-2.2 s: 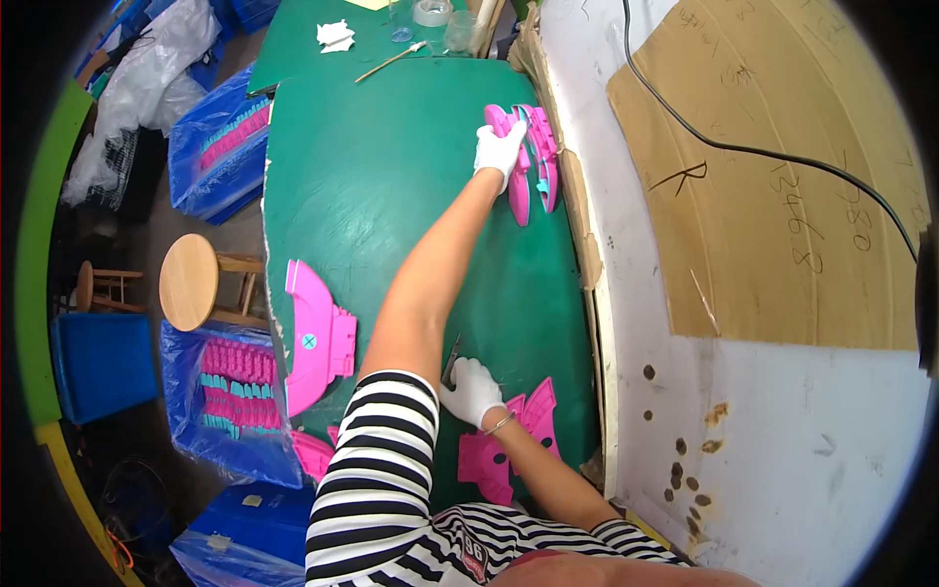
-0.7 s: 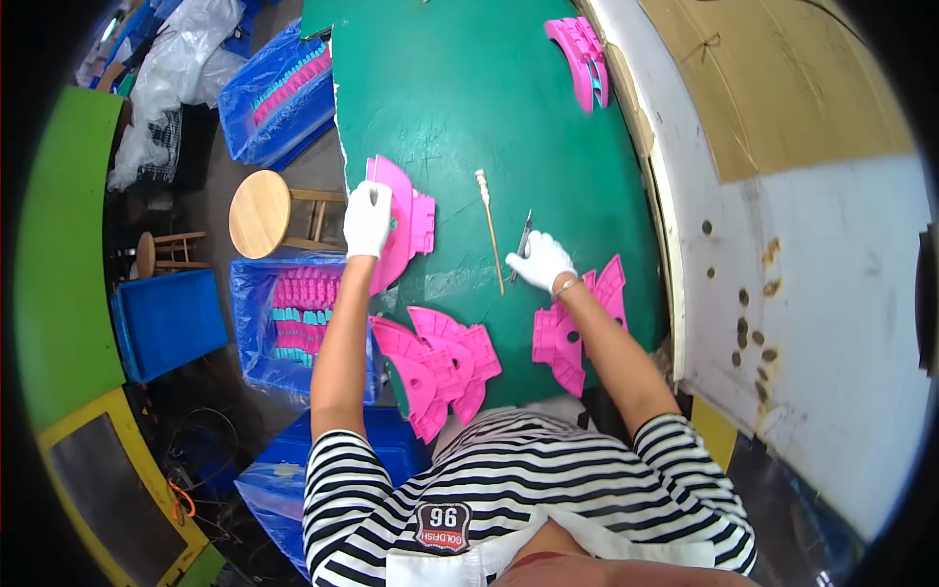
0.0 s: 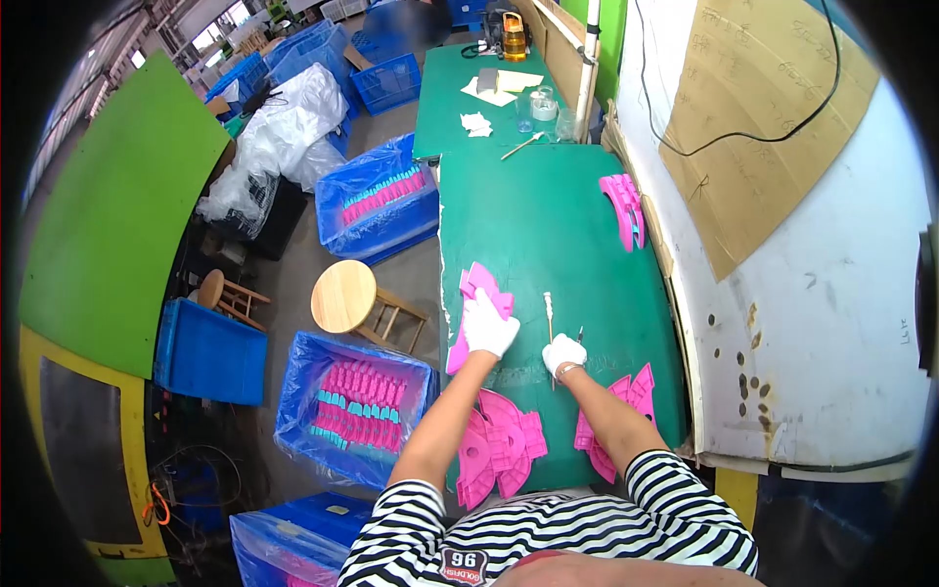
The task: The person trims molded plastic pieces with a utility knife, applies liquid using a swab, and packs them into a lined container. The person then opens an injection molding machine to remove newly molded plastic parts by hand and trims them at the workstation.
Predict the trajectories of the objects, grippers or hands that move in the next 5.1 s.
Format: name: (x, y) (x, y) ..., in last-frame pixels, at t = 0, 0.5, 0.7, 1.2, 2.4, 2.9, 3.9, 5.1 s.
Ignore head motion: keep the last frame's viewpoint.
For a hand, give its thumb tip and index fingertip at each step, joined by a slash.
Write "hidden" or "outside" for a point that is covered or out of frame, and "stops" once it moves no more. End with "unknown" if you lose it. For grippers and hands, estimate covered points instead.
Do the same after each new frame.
pink and teal curved plastic piece: (472, 316) (437, 370) (440, 379) (458, 395) (485, 423) (476, 424) (475, 437) (432, 367)
slim metal utility knife: (578, 338) (576, 340) (576, 343) (572, 355) (557, 472) (532, 503) (590, 358) (574, 382)
wooden stick swab with white tip: (550, 330) (550, 330) (550, 330) (550, 330) (550, 330) (550, 330) (550, 330) (551, 295)
left hand: (507, 320)/(473, 289) (376, 371)/(398, 346) (372, 378)/(397, 355) (382, 390)/(409, 368) (404, 411)/(437, 402) (395, 411)/(433, 400) (400, 419)/(442, 405) (366, 396)/(390, 363)
right hand: (547, 343)/(557, 346) (571, 348)/(585, 344) (574, 347)/(585, 344) (574, 358)/(572, 364) (567, 472)/(569, 463) (547, 499)/(550, 488) (592, 369)/(593, 361) (553, 344)/(551, 347)

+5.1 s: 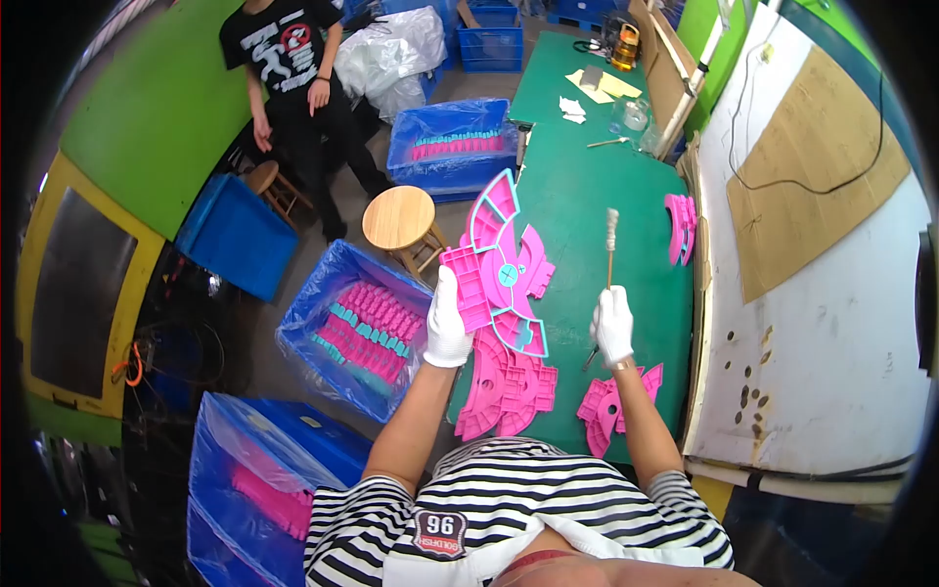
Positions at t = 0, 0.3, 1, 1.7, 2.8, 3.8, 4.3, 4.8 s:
pink and teal curved plastic piece: (497, 274) (511, 269) (499, 276) (517, 308) (612, 281) (685, 313) stops
wooden stick swab with white tip: (610, 257) (506, 309) (498, 336) (587, 316) (654, 353) (673, 387) (667, 376) (657, 337)
left hand: (440, 270)/(469, 252) (444, 281)/(472, 256) (420, 302)/(463, 278) (446, 274)/(486, 259) (605, 266)/(611, 263) (685, 304)/(693, 298) (683, 307)/(675, 299) (618, 310)/(617, 308)
right hand: (599, 300)/(595, 303) (541, 362)/(544, 360) (536, 386)/(542, 385) (622, 361)/(625, 367) (645, 388)/(647, 403) (667, 408)/(666, 420) (661, 398)/(661, 410) (655, 369)/(652, 375)

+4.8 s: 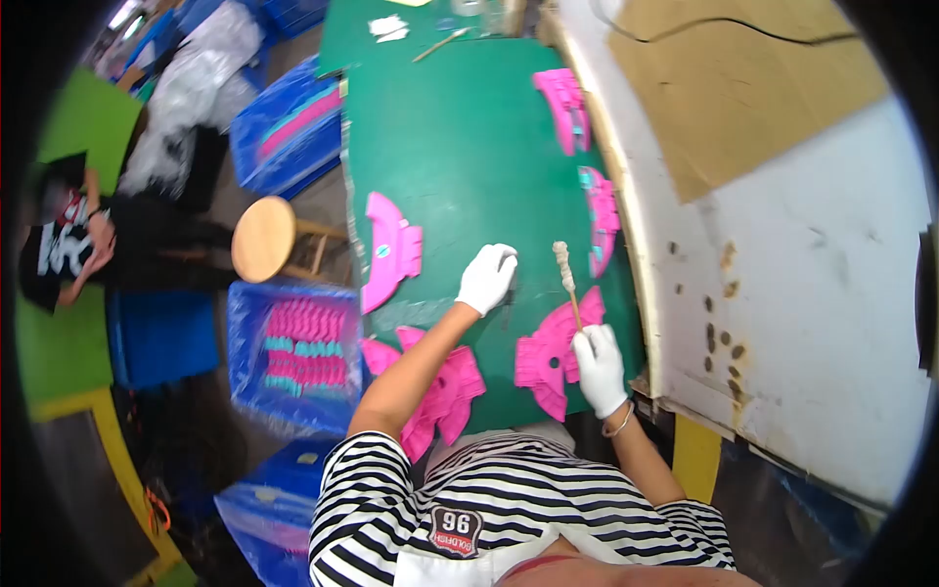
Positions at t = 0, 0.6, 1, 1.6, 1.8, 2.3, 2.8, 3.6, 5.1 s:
pink and teal curved plastic piece: (389, 251) (387, 252) (323, 292) (277, 360) (273, 370) (305, 364) (268, 348) (272, 369) (314, 474)
slim metal utility knife: (509, 298) (509, 298) (507, 288) (504, 274) (503, 269) hidden hidden hidden hidden
wooden stick swab with white tip: (569, 289) (462, 267) (463, 269) (463, 269) (463, 269) (463, 269) (374, 303) (286, 414) (473, 311)
left hand: (511, 259)/(510, 254) (418, 261)/(379, 240) (294, 309)/(305, 275) (210, 364)/(231, 322) (204, 370)/(225, 326) (244, 374)/(267, 333) (223, 386)/(242, 337) (227, 412)/(245, 362) (252, 499)/(262, 454)
right hand: (578, 336)/(578, 341) (461, 282)/(477, 278) (502, 289)/(514, 279) (503, 295)/(513, 290) (504, 282)/(508, 283) (459, 281)/(483, 272) (412, 350)/(416, 343) (356, 445)/(359, 440) (481, 313)/(491, 312)

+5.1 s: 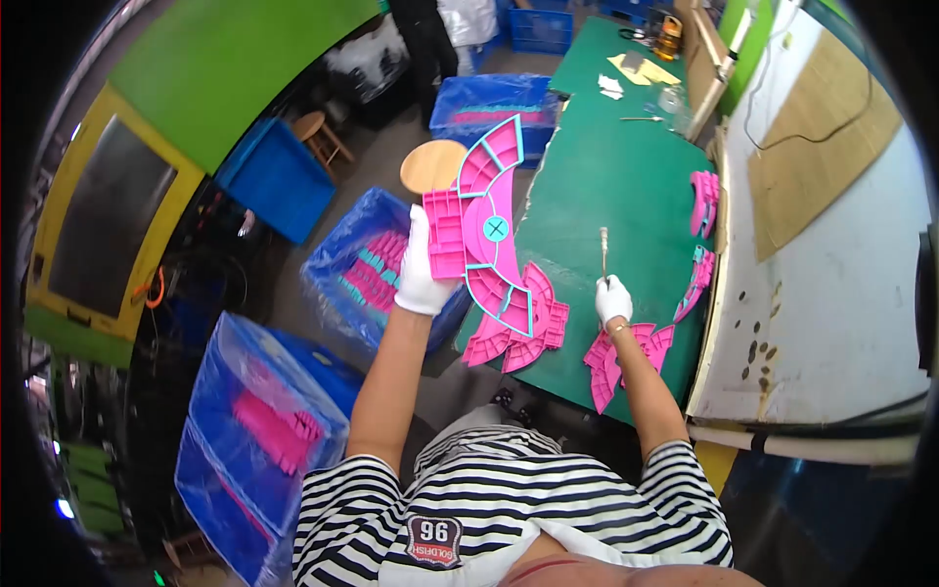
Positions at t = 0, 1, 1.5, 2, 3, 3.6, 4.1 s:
pink and teal curved plastic piece: (486, 229) (415, 183) (413, 203) (432, 241) (432, 272) (445, 277) (456, 278)
slim metal utility knife: hidden (615, 299) (615, 298) (614, 218) (530, 211) (538, 216) (575, 194)
wooden stick swab with white tip: (605, 261) (579, 296) stops
left hand: (412, 214)/(454, 197) (371, 185)/(362, 150) (342, 168)/(390, 152) (372, 195)/(424, 199) (377, 218)/(429, 224) (393, 222)/(440, 240) (406, 216)/(453, 231)
right hand: (600, 278)/(603, 287) (609, 312)/(608, 318) (614, 310)/(611, 321) (571, 231)/(595, 234) (553, 222)/(568, 221) (560, 229)/(582, 227) (559, 221)/(589, 202)

